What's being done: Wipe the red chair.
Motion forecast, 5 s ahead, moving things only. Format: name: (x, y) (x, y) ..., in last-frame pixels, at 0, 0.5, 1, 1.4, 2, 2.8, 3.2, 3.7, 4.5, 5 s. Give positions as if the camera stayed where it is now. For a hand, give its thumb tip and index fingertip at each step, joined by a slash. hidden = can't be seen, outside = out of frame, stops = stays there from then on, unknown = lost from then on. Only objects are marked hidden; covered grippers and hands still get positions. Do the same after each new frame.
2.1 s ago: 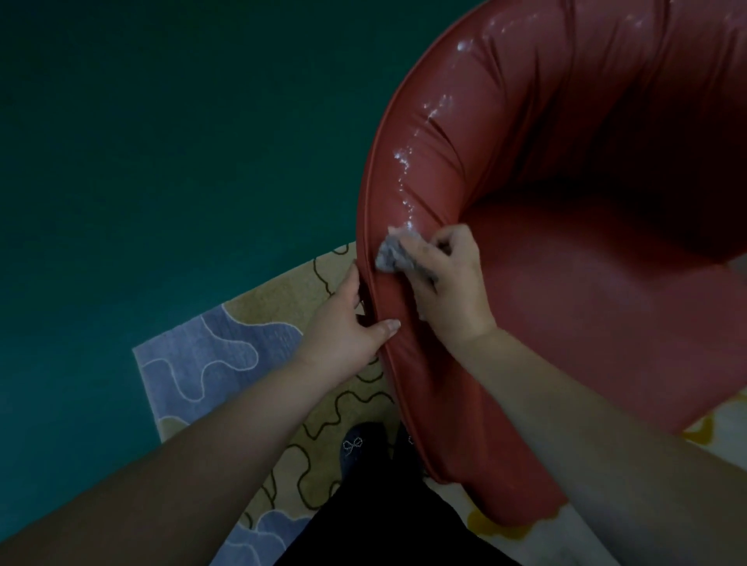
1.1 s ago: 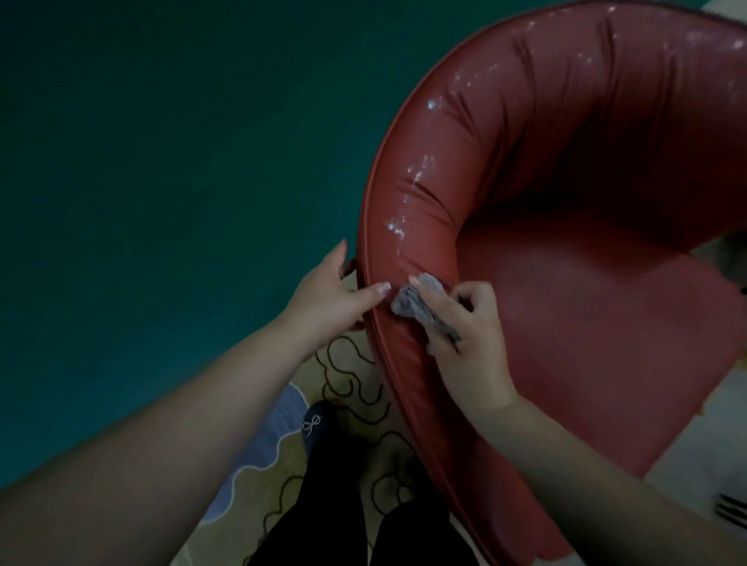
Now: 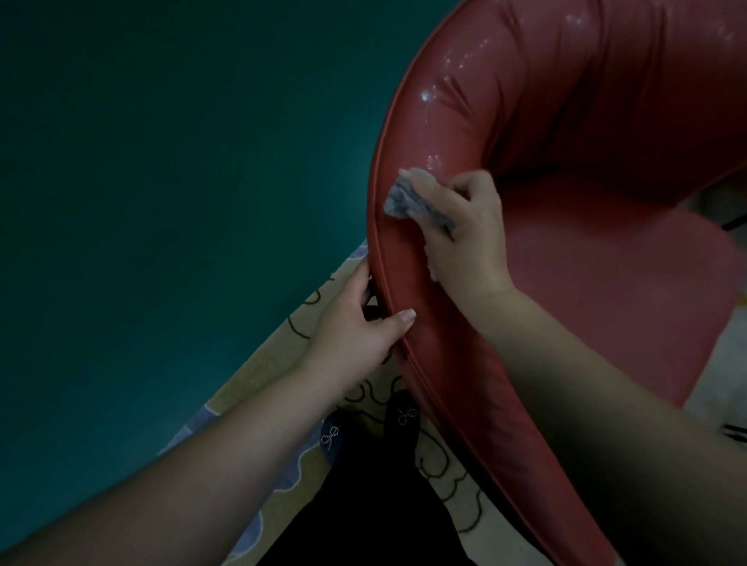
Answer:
small gray cleaning cloth: (409, 198) (444, 189) (426, 200) (435, 202) (444, 156) (424, 73) (431, 91) (441, 146) (483, 34) (479, 26)
left hand: (415, 315)/(398, 253) (388, 202)/(358, 171) (380, 211)/(360, 172) (378, 211)/(360, 173) (383, 190)/(362, 162) (391, 140)/(388, 98) (394, 124)/(393, 90) (403, 86)/(406, 76) (433, 47)/(428, 42) (429, 38)/(428, 40)
right hand: (422, 209)/(408, 172) (447, 201)/(449, 158) (437, 219)/(424, 169) (451, 215)/(425, 178) (445, 177)/(447, 120) (430, 96)/(431, 48) (438, 118)/(438, 61) (452, 176)/(447, 106) (490, 63)/(506, 6) (485, 51)/outside

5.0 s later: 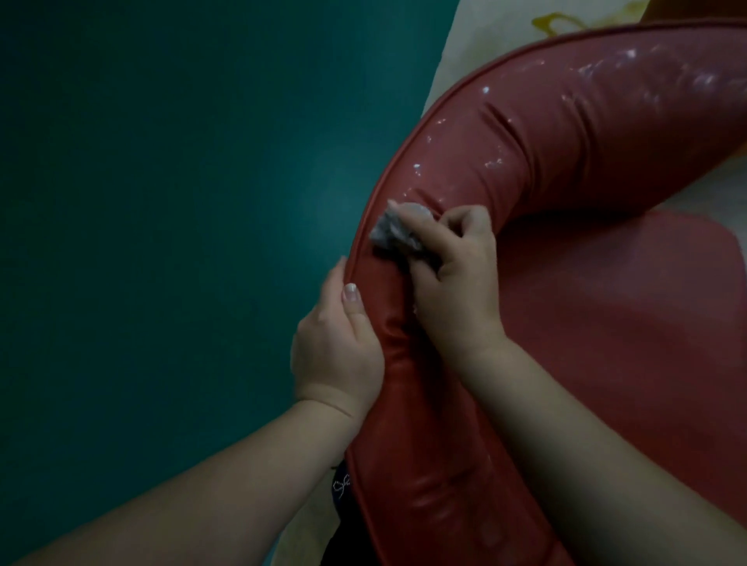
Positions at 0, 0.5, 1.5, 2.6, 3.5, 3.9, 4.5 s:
small gray cleaning cloth: (398, 232) (406, 265) (413, 151) (492, 123) (450, 228) (524, 137) (463, 86)
left hand: (349, 287)/(345, 255) (355, 283)/(345, 253) (397, 287)/(356, 225) (396, 286)/(359, 223) (398, 279)/(361, 211) (454, 171)/(394, 145) (461, 162)/(409, 149)
right hand: (416, 252)/(397, 200) (423, 295)/(409, 232) (432, 159)/(411, 125) (507, 148)/(502, 96) (460, 257)/(464, 196) (523, 146)/(545, 103) (472, 101)/(453, 65)

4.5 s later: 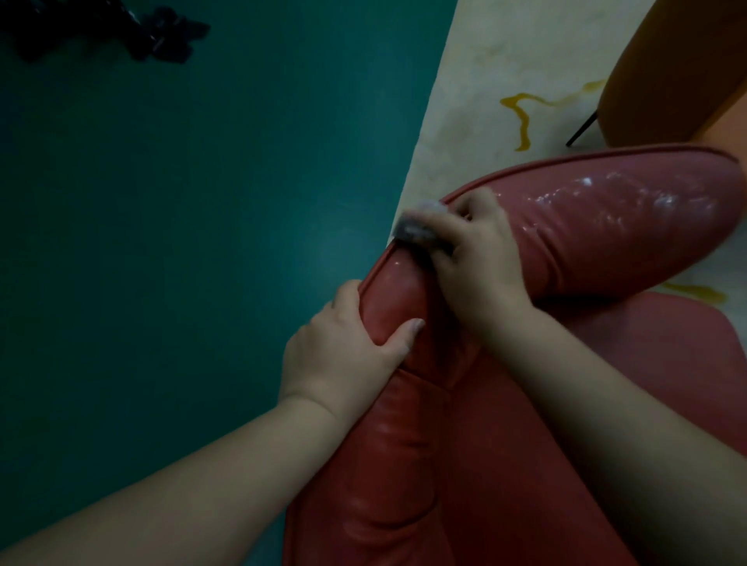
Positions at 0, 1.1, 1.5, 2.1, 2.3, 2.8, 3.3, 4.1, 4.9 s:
small gray cleaning cloth: (420, 228) (410, 253) (449, 253) (453, 259) (461, 251) (524, 186) (520, 185) (597, 198) (610, 182)
left hand: (420, 317)/(369, 289) (418, 323)/(366, 287) (413, 320)/(367, 282) (416, 294)/(385, 270) (423, 291)/(403, 251) (440, 232)/(485, 181) (435, 225)/(482, 203) (576, 167)/(582, 157) (578, 166)/(588, 156)
right hand: (430, 242)/(408, 209) (416, 269)/(397, 251) (453, 274)/(449, 233) (450, 272)/(460, 232) (455, 263)/(466, 224) (519, 204)/(541, 167) (512, 204)/(534, 166) (594, 213)/(636, 179) (606, 193)/(645, 164)

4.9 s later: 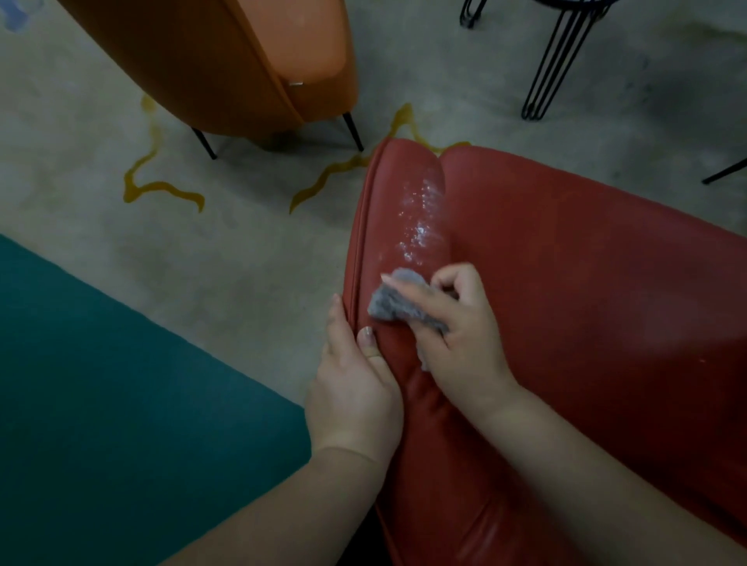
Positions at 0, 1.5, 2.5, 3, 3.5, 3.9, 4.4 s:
small gray cleaning cloth: (398, 300) (388, 258) (448, 207) (430, 209) (406, 211) (399, 206) (402, 233)
right hand: (405, 304)/(393, 263) (393, 270)/(380, 229) (445, 212)/(446, 192) (432, 214)/(429, 186) (401, 216)/(397, 192) (398, 210)/(395, 184) (398, 238)/(400, 205)

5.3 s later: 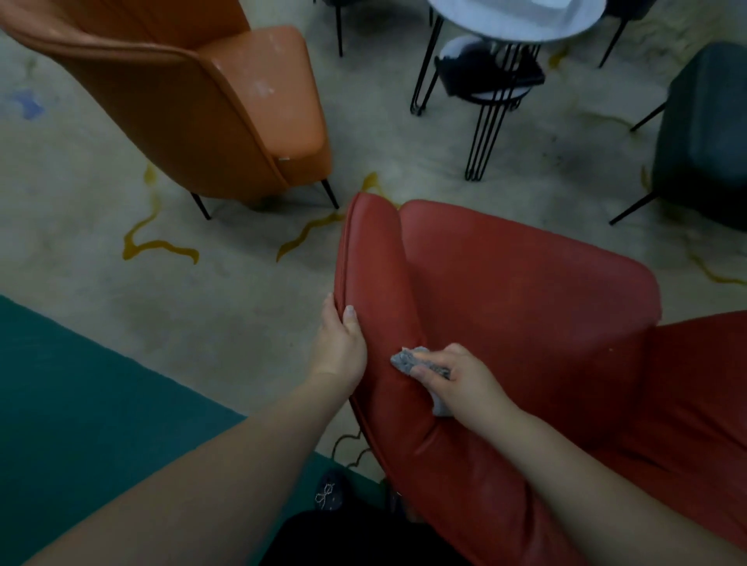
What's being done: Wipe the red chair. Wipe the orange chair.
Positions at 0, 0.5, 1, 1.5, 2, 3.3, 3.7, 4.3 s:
small gray cleaning cloth: (417, 366) (368, 281) (153, 173) (215, 122) (232, 55) outside outside outside
left hand: (348, 306)/(331, 292) (233, 300)/(234, 264) (28, 221)/(49, 189) (97, 151)/(114, 126) (123, 80)/(136, 64) outside outside outside
right hand: (409, 365)/(402, 348) (363, 278)/(368, 258) (138, 167)/(163, 151) (200, 113)/(223, 102) (222, 48)/(238, 42) outside outside outside

